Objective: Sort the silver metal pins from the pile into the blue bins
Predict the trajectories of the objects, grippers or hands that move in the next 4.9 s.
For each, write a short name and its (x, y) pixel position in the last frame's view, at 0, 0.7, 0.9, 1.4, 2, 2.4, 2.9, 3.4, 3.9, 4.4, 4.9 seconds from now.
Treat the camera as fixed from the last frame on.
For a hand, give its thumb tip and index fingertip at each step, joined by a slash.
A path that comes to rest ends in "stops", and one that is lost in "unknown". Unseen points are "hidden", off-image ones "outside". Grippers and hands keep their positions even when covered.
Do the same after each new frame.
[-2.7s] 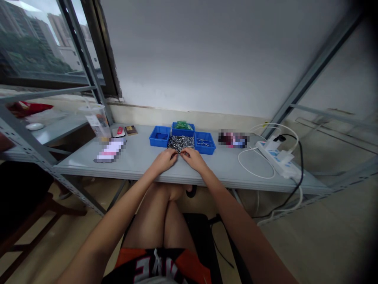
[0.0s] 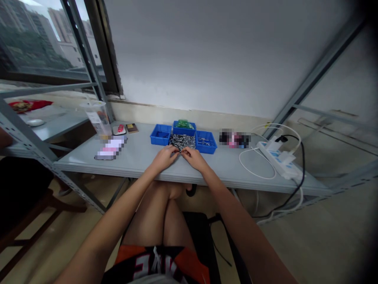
left hand: (178, 154)/(179, 152) (179, 156)/(179, 157) (179, 154)/(179, 154) (178, 155)/(178, 155) (177, 155)/(178, 154) (165, 130)/(164, 125) (170, 147)/(170, 148) (175, 153)/(175, 155) stops

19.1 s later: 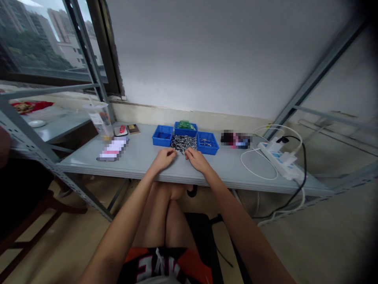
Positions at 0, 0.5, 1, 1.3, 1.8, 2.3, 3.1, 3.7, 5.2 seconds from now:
right hand: (187, 152)/(186, 157) (189, 157)/(184, 156) (191, 153)/(187, 152) (196, 148)/(201, 137) (185, 157)/(182, 155) (185, 156)/(182, 156) (185, 157)/(182, 156) (186, 155)/(183, 154) (184, 158)/(181, 158)

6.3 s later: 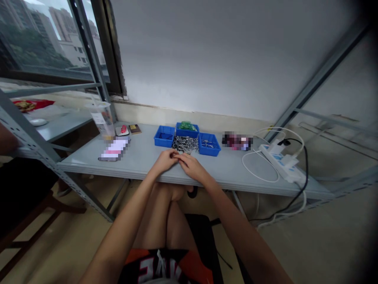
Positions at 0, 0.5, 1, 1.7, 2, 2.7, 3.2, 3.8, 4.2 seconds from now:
right hand: (182, 161)/(174, 157) (183, 160)/(177, 157) (184, 159)/(179, 157) (186, 155)/(185, 151) (184, 156)/(184, 156) (180, 157)/(180, 157) (182, 155)/(181, 158) (181, 155)/(180, 158) (182, 155)/(180, 154)

